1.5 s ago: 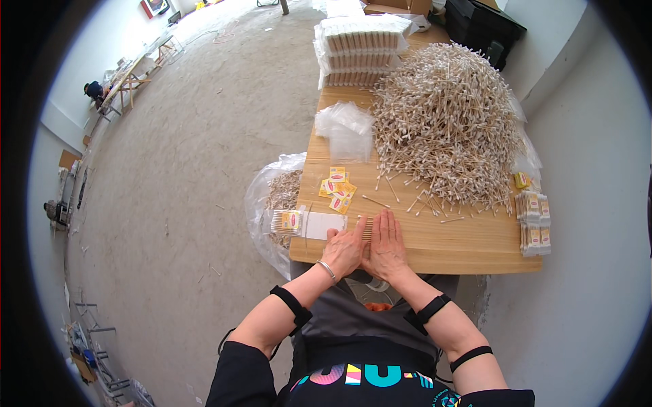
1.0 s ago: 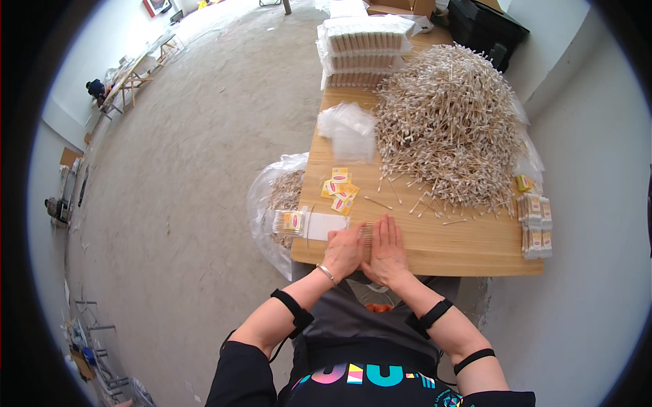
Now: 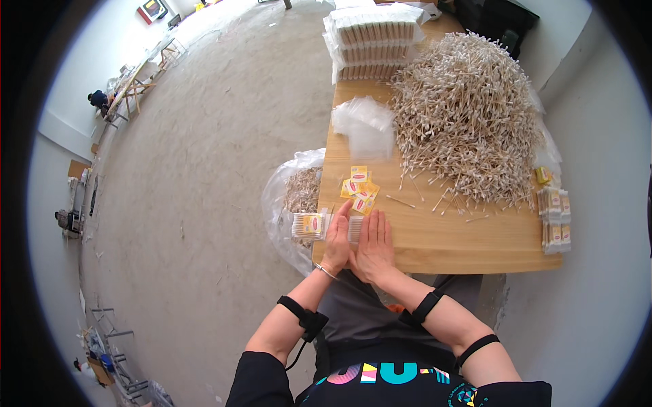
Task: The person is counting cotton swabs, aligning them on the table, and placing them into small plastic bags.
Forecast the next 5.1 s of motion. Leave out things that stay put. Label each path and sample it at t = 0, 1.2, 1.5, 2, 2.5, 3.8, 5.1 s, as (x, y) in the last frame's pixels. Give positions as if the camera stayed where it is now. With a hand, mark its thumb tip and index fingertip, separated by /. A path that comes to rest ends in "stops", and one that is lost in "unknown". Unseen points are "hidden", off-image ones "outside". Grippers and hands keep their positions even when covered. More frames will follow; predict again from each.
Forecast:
row of cotton swabs: (356, 229) (351, 230) (344, 229) (332, 225) hidden hidden hidden
bunch of cotton swabs: hidden hidden hidden hidden hidden (407, 200) (410, 225)
left hand: (341, 215)/(348, 202) (302, 208)/(308, 201) (301, 208)/(310, 201) (302, 208)/(311, 201) (298, 207)/(312, 200) (318, 206)/(311, 192) (401, 230)/(402, 214)

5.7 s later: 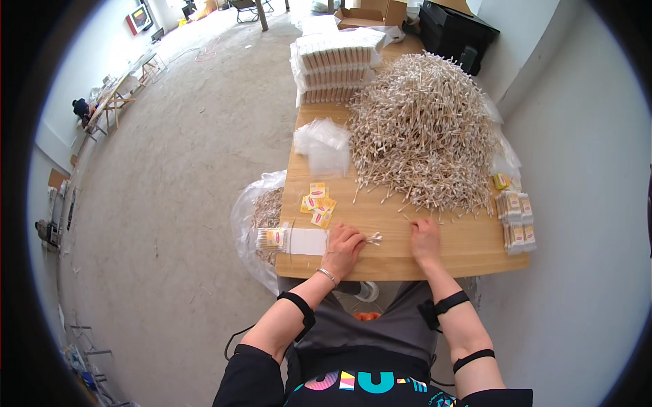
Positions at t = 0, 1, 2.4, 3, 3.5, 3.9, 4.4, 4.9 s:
right hand: (413, 227)/(412, 224) (366, 227)/(366, 227) (383, 240)/(385, 232) (379, 239)/(381, 238) (393, 239)/(395, 238) (391, 239)/(393, 238) (391, 237)/(394, 235) (391, 241)/(394, 240)

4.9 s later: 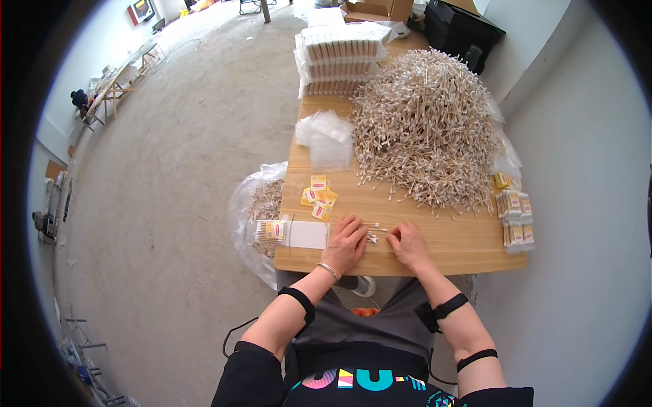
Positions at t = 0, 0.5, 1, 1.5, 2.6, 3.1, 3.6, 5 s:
left hand: (364, 238)/(366, 228) (365, 238)/(367, 230) (364, 238)/(366, 229) (364, 239)/(363, 224) (352, 233)/(355, 234) (352, 236)/(354, 234) (353, 250)/(352, 249) (359, 243)/(355, 221)
right hand: (390, 236)/(394, 236) (394, 234)/(397, 235) (397, 236)/(401, 236) (390, 232)/(387, 224) (363, 244)/(361, 251) (362, 242)/(358, 247) (361, 255)/(361, 260) (370, 230)/(378, 212)

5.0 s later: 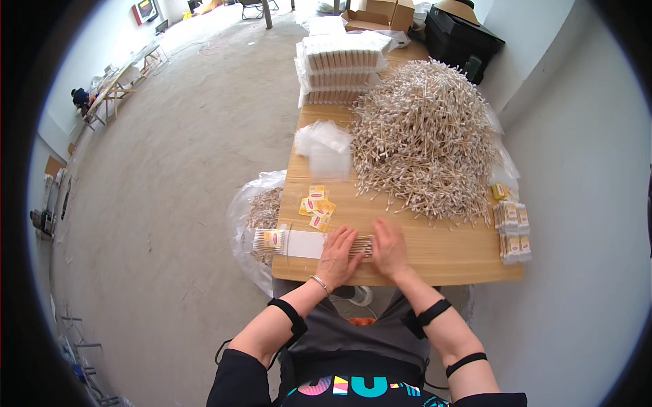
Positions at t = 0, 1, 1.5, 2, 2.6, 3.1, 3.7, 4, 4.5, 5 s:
bunch of cotton swabs: (363, 245) (354, 248) (348, 247) stops
left hand: (357, 252)/(354, 231) (335, 236)/(331, 219) (329, 231)/(334, 220) (327, 230)/(333, 219) (329, 231)/(334, 220) (331, 232)/(332, 220) (328, 231)/(332, 219) stops
right hand: (368, 240)/(376, 223) (372, 233)/(370, 227) (348, 253)/(358, 225) (357, 245)/(364, 222) (401, 216)/(412, 212) (369, 228)/(368, 227) (368, 231)/(367, 225) (361, 232)/(363, 219) (357, 252)/(368, 224) (355, 238)/(365, 217)

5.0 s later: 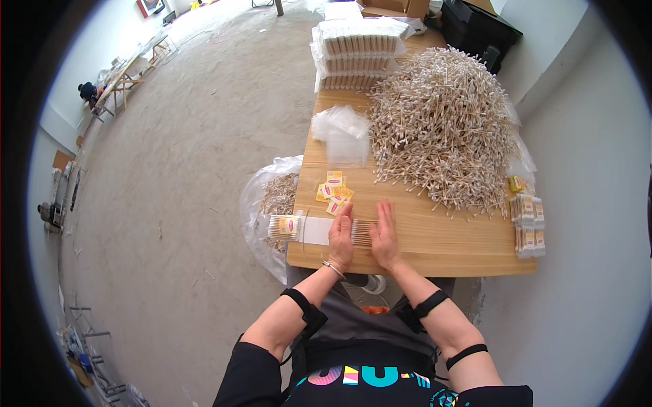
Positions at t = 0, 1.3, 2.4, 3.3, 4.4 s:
bunch of cotton swabs: (363, 233) (357, 232) (358, 234) (359, 232) (348, 236)
left hand: (343, 215)/(349, 204) (364, 270)/(361, 241) (369, 259)/(360, 231) (362, 248)/(357, 223) (338, 222)/(337, 207)
right hand: (371, 226)/(380, 204) (353, 256)/(372, 218) (356, 255)/(372, 218) (357, 252)/(371, 218) (343, 258)/(361, 225)

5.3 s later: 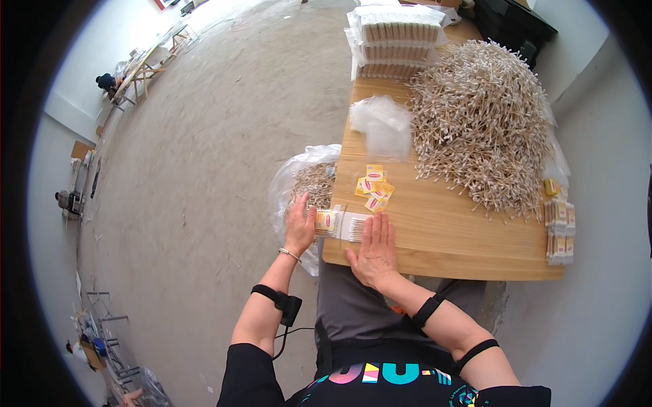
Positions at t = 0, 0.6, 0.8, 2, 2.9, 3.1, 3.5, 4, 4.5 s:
left hand: (311, 208)/(304, 192) (314, 205)/(323, 199) (313, 205)/(323, 198) (322, 222)/(332, 233) (336, 217)/(335, 212) (321, 218)/(324, 216) (332, 221)/(334, 221) (329, 226)/(328, 222) (327, 206)/(334, 209)

